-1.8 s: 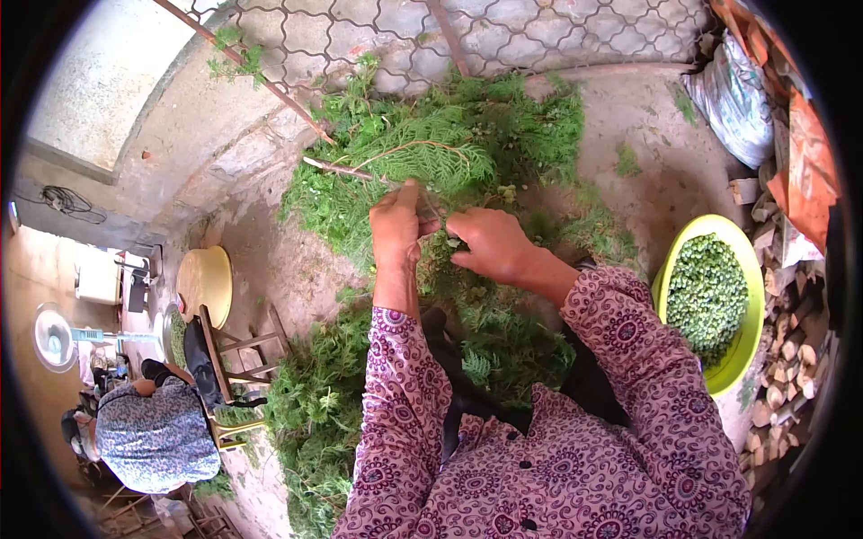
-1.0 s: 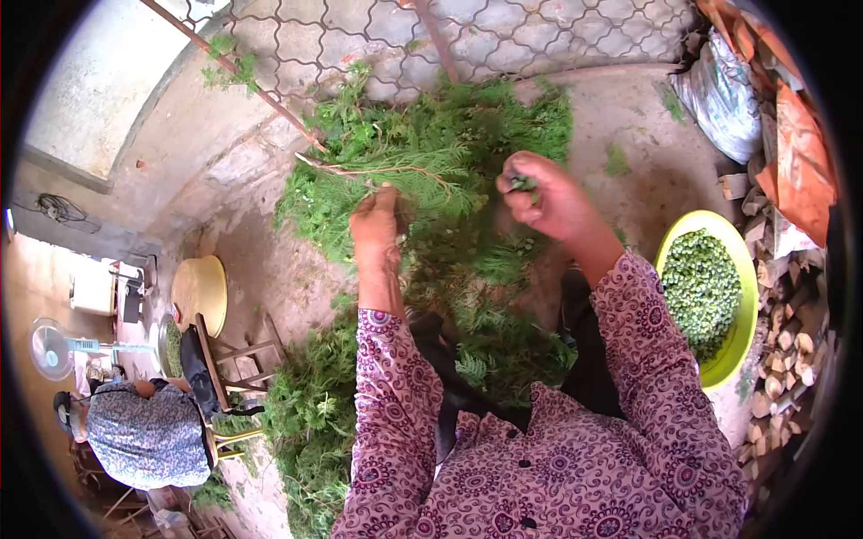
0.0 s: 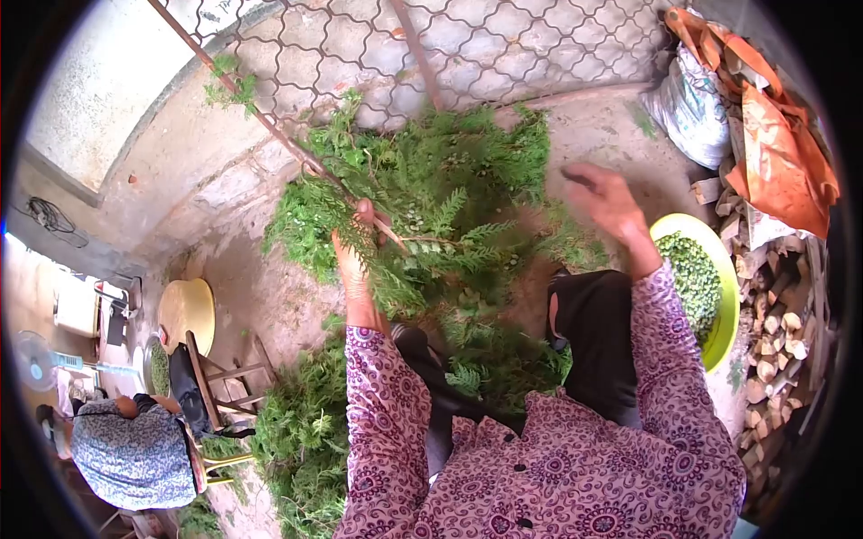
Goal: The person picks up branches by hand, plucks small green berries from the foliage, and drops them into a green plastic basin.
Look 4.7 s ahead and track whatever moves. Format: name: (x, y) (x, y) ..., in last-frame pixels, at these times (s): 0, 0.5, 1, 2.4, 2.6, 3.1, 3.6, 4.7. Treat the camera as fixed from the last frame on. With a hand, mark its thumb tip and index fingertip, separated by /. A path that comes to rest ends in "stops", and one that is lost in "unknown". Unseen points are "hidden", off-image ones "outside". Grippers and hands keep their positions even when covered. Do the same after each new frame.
leafy cypress branch with green berries: (388, 232) (397, 246) (430, 234) (450, 228) (446, 229) (436, 232) stops
left hand: (363, 200)/(382, 220) (377, 223)/(397, 240) (434, 235)/(445, 233) (456, 208)/(465, 209) (448, 207)/(454, 205) (434, 210)/(439, 210) (438, 214)/(442, 211) (417, 214)/(431, 213)
right hand: (569, 191)/(567, 174) (484, 190)/(479, 175) (486, 213)/(480, 186) (467, 230)/(477, 227) (469, 231)/(476, 228) (490, 191)/(488, 187) (477, 208)/(474, 193) (473, 215)/(475, 224)

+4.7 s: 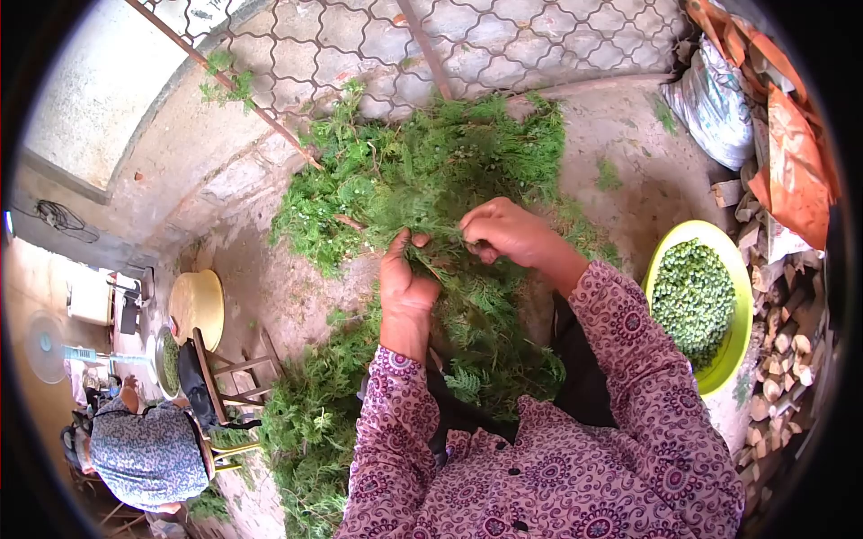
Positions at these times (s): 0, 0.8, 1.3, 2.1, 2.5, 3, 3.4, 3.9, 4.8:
leafy cypress branch with green berries: (421, 248) (414, 251) (404, 255) (412, 245) (410, 248) (411, 238) (421, 235) (432, 260) (488, 206)
left hand: (407, 229)/(421, 229) (392, 225)/(403, 226) (376, 227)/(381, 231) (373, 224)/(380, 226) (375, 225)/(382, 227) (397, 218)/(401, 220) (421, 224)/(425, 226) (448, 250)/(454, 252) (419, 214)/(408, 205)
right hand: (466, 234)/(468, 243) (448, 280)/(447, 271) (473, 285)/(470, 292) (456, 277)/(454, 269) (462, 266)/(466, 276) (493, 309)/(507, 319) (711, 256)/(708, 246) (586, 245)/(585, 210) (489, 216)/(497, 220)

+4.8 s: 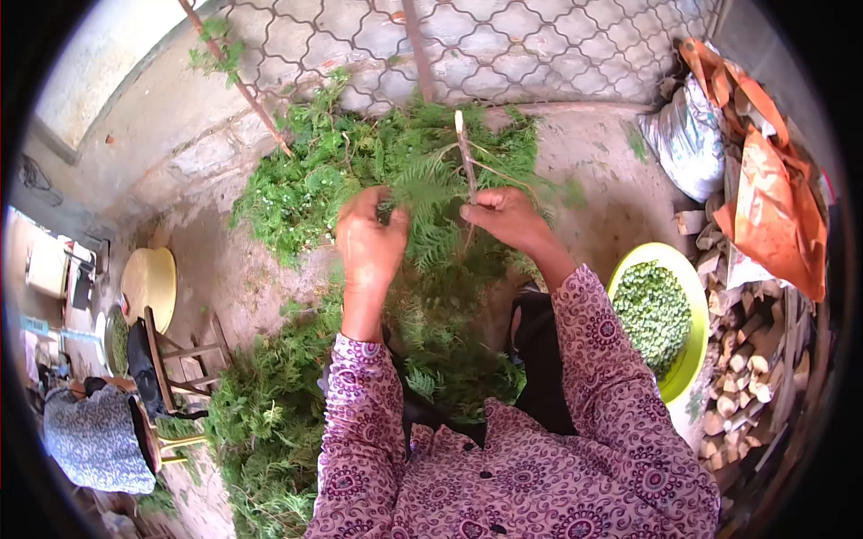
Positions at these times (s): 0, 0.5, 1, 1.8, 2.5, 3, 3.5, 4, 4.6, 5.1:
leafy cypress branch with green berries: (467, 205) (470, 199) (468, 206) (419, 225) (405, 225) (404, 225) (377, 232) (376, 231) (359, 231) (366, 232)
left hand: (402, 202)/(392, 192) (458, 234)/(450, 223) (466, 249)/(463, 251) (426, 231)/(430, 236) (411, 223)/(421, 224) (410, 224)/(421, 228) (372, 219)/(383, 220) (369, 221)/(378, 227) (348, 218)/(359, 220) (356, 217)/(362, 215)
right hand: (467, 214)/(474, 219) (469, 196)/(473, 202) (462, 200)/(473, 209) (439, 263)/(462, 255) (446, 250)/(447, 253) (440, 260)/(439, 267) (456, 271)/(451, 272) (440, 292)/(432, 271) (462, 271)/(451, 271) (437, 282)/(440, 258)

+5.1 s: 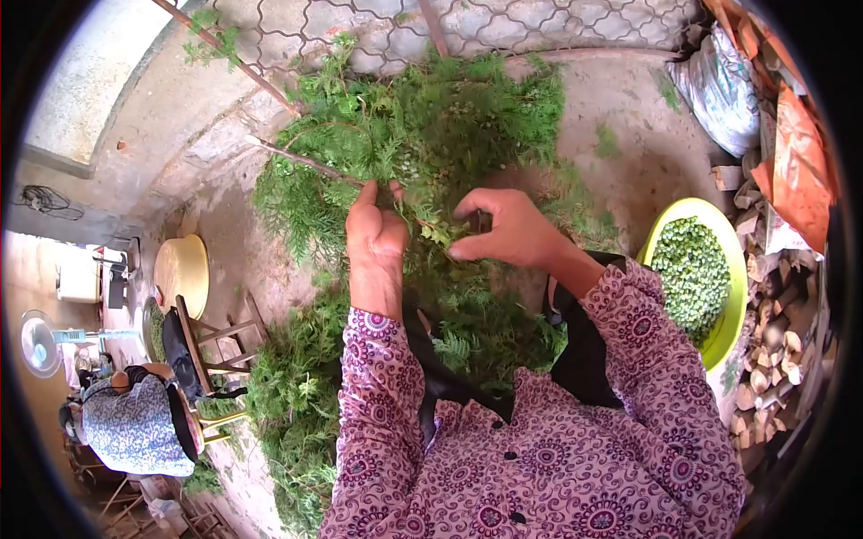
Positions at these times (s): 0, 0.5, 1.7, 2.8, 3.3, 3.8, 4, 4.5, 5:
leafy cypress branch with green berries: (383, 197) (412, 190) (426, 200) (428, 191) (435, 188) (421, 191) stops
left hand: (370, 182)/(377, 179) (422, 192)/(421, 177) (443, 214)/(446, 213) (442, 220)/(442, 211) (441, 218)/(443, 214) (425, 221)/(428, 212) stops
right hand: (458, 247)/(461, 219) (468, 214)/(473, 221) (452, 208)/(463, 217) (467, 197)/(473, 200) (473, 192)/(474, 205) (478, 201)/(472, 195) (469, 220)/(461, 209) (479, 217)/(473, 219) (462, 211)/(462, 218)

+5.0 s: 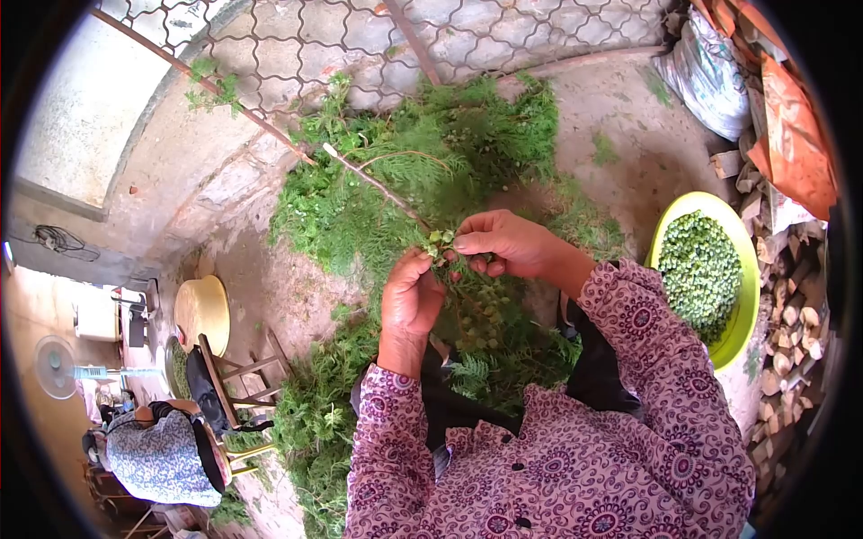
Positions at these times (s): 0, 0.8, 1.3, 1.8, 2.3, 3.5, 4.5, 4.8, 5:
leafy cypress branch with green berries: (426, 226) (422, 231) (423, 230) (433, 226) (441, 228) (436, 236) (474, 297) stops
left hand: (425, 258)/(432, 243) (427, 265)/(433, 254) (427, 265)/(440, 247) (441, 267)/(446, 262) (448, 271)/(454, 265) (452, 268)/(459, 263) (460, 303)/(464, 305) (464, 296)/(464, 295) (469, 292)/(467, 288)
right hand: (459, 241)/(461, 247) (460, 237)/(463, 241) (468, 231)/(464, 236) (460, 254)/(459, 251) (472, 248)/(471, 255) (460, 266)/(465, 267) (732, 280)/(735, 268) (721, 292)/(722, 288) (737, 276)/(730, 271)

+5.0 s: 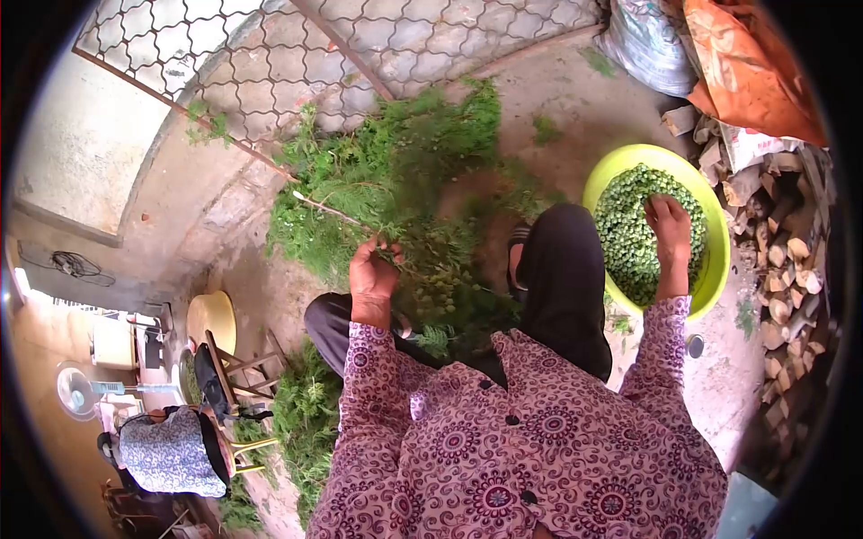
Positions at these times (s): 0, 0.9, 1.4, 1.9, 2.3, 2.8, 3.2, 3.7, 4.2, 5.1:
leafy cypress branch with green berries: (383, 240) (377, 275) (381, 309) (390, 312) (394, 315) (395, 314) (398, 310) (397, 305) stops
left hand: (373, 240)/(375, 238) (375, 267)/(379, 261) (379, 319)/(391, 316) (412, 309)/(424, 304) (421, 312)/(429, 305) (417, 309)/(430, 304) (418, 306)/(428, 301) (426, 302)/(428, 299) (410, 300)/(418, 298) (416, 304)/(424, 298)
right hand: (655, 197)/(649, 196) (417, 285)/(417, 291) (417, 288)/(424, 301) (423, 296)/(434, 310) (428, 305)/(451, 304) (438, 293)/(440, 297) (444, 271)/(442, 268) (437, 312)/(447, 302) (450, 268)/(444, 264) (433, 283)/(434, 287)

